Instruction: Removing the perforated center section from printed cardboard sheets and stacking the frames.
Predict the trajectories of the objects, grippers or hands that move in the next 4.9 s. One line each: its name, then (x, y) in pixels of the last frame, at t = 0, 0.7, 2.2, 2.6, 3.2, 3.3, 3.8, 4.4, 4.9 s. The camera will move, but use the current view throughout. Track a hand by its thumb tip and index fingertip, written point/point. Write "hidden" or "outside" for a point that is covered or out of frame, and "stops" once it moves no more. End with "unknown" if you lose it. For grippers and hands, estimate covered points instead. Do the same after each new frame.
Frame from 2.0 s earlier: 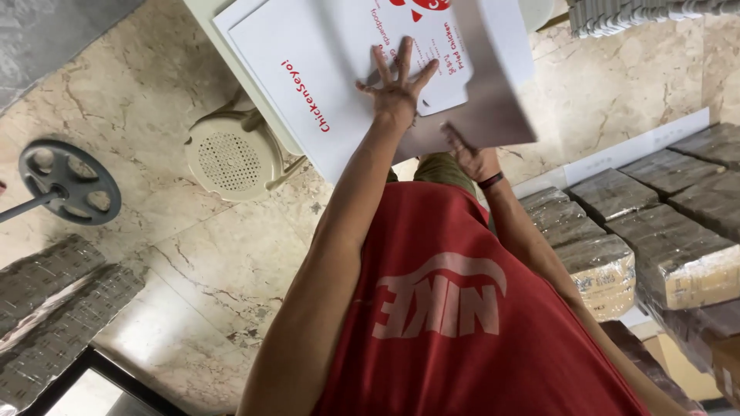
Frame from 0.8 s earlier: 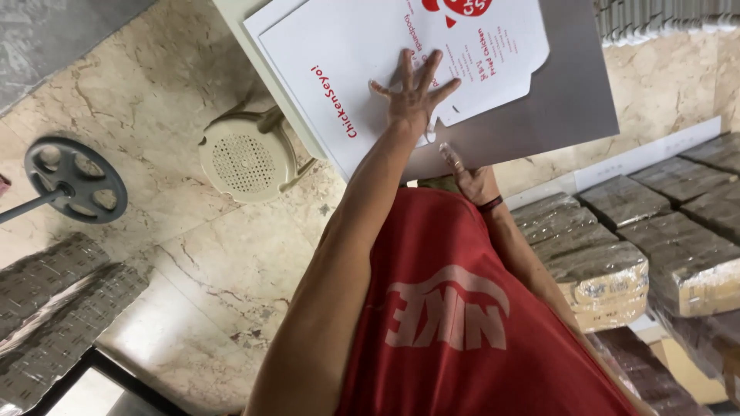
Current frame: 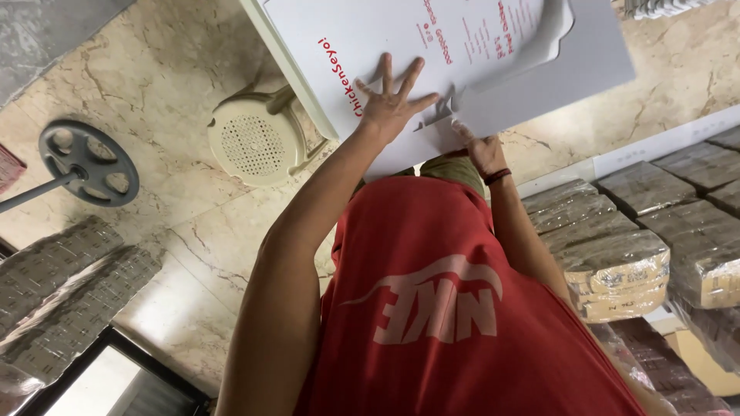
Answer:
printed die-cut cardboard box blanks: (422, 37) (433, 25) (445, 86) (455, 72) (442, 38) (436, 36) (435, 28) (441, 25) (446, 27)
left hand: (388, 104)/(437, 93) (391, 107)/(446, 80) (491, 179)/(483, 178) (350, 177)/(344, 171) (356, 155)/(342, 143) (366, 142)/(344, 130) (532, 4)/outside (530, 27)/outside (546, 46)/outside
right hand: (455, 121)/(457, 117) (452, 127)/(447, 126) (608, 76)/(618, 64) (584, 47)/(590, 39) outside outside outside outside/(591, 12) (581, 36)/(599, 44)

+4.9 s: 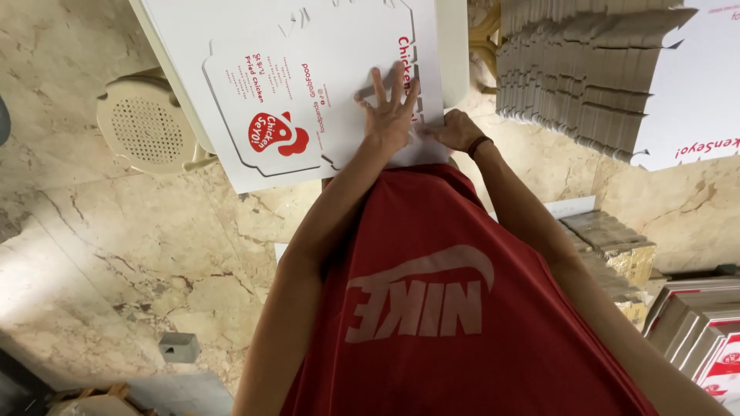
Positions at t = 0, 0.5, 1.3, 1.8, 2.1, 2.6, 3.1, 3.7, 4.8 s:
printed die-cut cardboard box blanks: (312, 87) (307, 76) (310, 82) (293, 76) (293, 77) (293, 78) (301, 78) (298, 76) (308, 74)
left hand: (393, 127)/(416, 75) (390, 110)/(405, 67) (387, 126)/(403, 69) (388, 126)/(399, 63) (381, 120)/(397, 64) (385, 127)/(402, 62) (337, 132)/(370, 94) (327, 123)/(352, 91) (245, 145)/(210, 136)
right hand: (417, 127)/(431, 137) (418, 113)/(450, 130) (422, 127)/(421, 127) (403, 129)/(398, 148) (402, 128)/(418, 148) (386, 143)/(389, 159) (374, 132)/(372, 141) (370, 136)/(363, 159) (417, 62)/(436, 52)

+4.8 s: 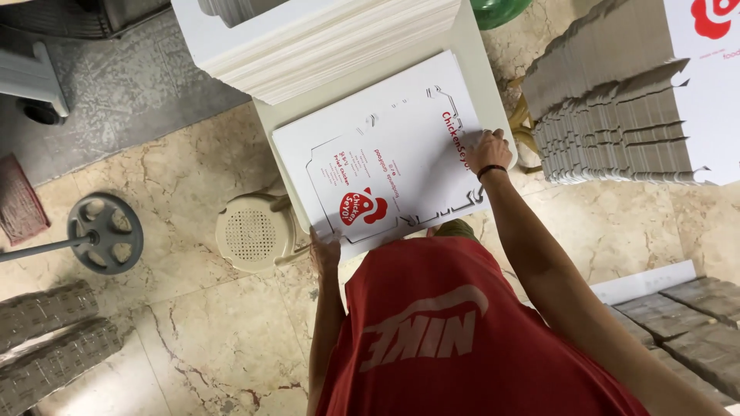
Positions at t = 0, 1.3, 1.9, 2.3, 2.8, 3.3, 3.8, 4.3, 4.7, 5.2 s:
white cardboard offcut frames: hidden hidden hidden (391, 172) (388, 172) (389, 175) (382, 171) outside outside outside
left hand: (339, 227)/(311, 224) (337, 237)/(317, 231) (338, 232)/(313, 228) (334, 238)/(314, 242) (330, 233)/(308, 231) (332, 233)/(310, 231) (315, 265)/(273, 264) (180, 64)/(100, 52) outside (239, 63)/(238, 35)
right hand: (470, 148)/(484, 139) (511, 186)/(520, 192) (473, 166)/(495, 160) (478, 206)/(500, 196) (466, 177)/(491, 168) (467, 168)/(490, 158) (491, 149)/(508, 126) outside outside outside

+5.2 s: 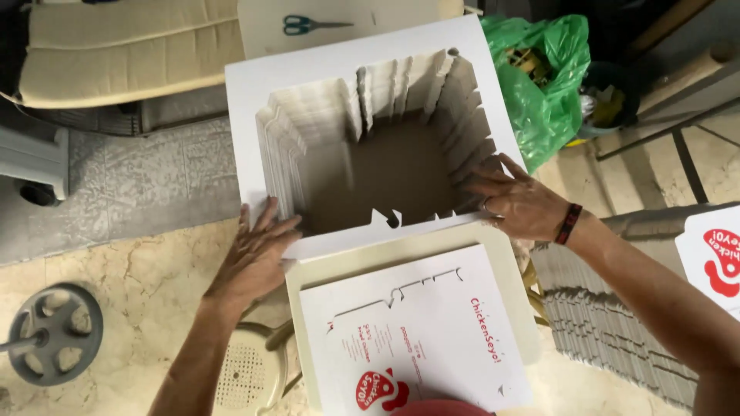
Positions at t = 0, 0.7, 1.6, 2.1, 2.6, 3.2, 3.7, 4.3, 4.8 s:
printed die-cut cardboard box blanks: (414, 344) (414, 344) (485, 359) outside outside (739, 295) (733, 306) stops
white cardboard offcut frames: (372, 141) (314, 178) stops
printed perforated cardboard sheets: hidden hidden (356, 301) (356, 301) (356, 301) (356, 301) (372, 301) (411, 306) (416, 306)
left hand: (293, 268)/(298, 243) (318, 327)/(273, 303) (402, 386)/(394, 343) (739, 222)/outside outside/(734, 207) (711, 214)/(698, 202) (436, 307)/(426, 294) (324, 287)/(314, 270) (313, 283)/(311, 277)
right hand: (479, 223)/(486, 208) (516, 282)/(521, 256) (575, 384)/(568, 371) outside outside outside outside (504, 364)/(515, 356) (505, 366)/(516, 359)

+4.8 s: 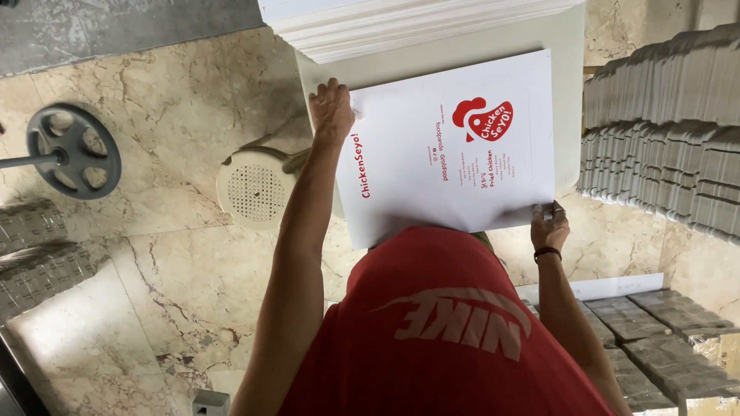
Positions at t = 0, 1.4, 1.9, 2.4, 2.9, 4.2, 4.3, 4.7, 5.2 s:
printed perforated cardboard sheets: (445, 150) (442, 152) (441, 149) (421, 150) (410, 148) (449, 152) (451, 152) (451, 155) (430, 155)
left hand: (345, 108)/(342, 100) (350, 105)/(347, 95) (353, 102)/(353, 90) (537, 63)/(552, 50) (523, 97)/(524, 60) (361, 111)/(342, 94) (361, 111)/(342, 94) (349, 114)/(342, 96) (348, 106)/(351, 93)
right hand: (539, 206)/(552, 201) (539, 204)/(553, 201) (537, 205)/(552, 200) (543, 203)/(566, 198) (543, 213)/(535, 223) (537, 205)/(538, 208) (537, 205)/(538, 208) (533, 204)/(539, 206) (532, 212)/(535, 217)

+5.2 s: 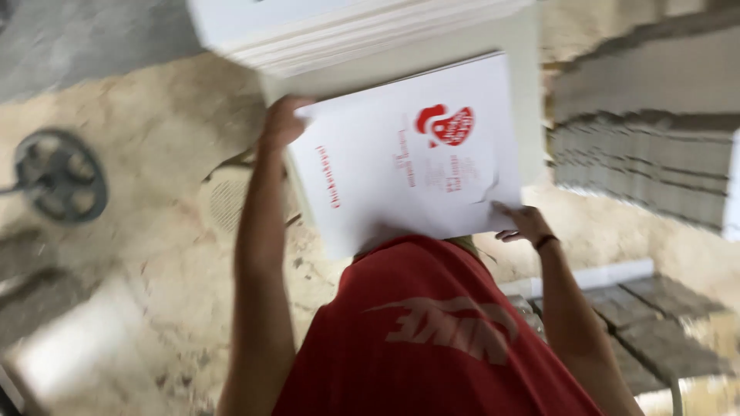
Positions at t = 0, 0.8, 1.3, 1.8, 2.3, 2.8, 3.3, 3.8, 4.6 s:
printed perforated cardboard sheets: (407, 156) (433, 162) (409, 165) (399, 174) (426, 167) (415, 165) (415, 171) (427, 170) (417, 168)
left hand: (310, 114)/(312, 101) (443, 88)/(459, 72) (310, 121)/(317, 107) (292, 142)/(302, 121) (340, 135)/(328, 110) (467, 180)/(484, 131) (463, 171)/(485, 137) (441, 183)/(450, 129) (438, 185)/(446, 130)
right hand: (497, 207)/(503, 212) (519, 204)/(555, 189) (502, 215)/(500, 218) (492, 222)/(492, 218) (521, 212)/(519, 213) (499, 221)/(502, 225) (501, 105)/(508, 118) (500, 90)/(501, 100) (529, 220)/(515, 216)

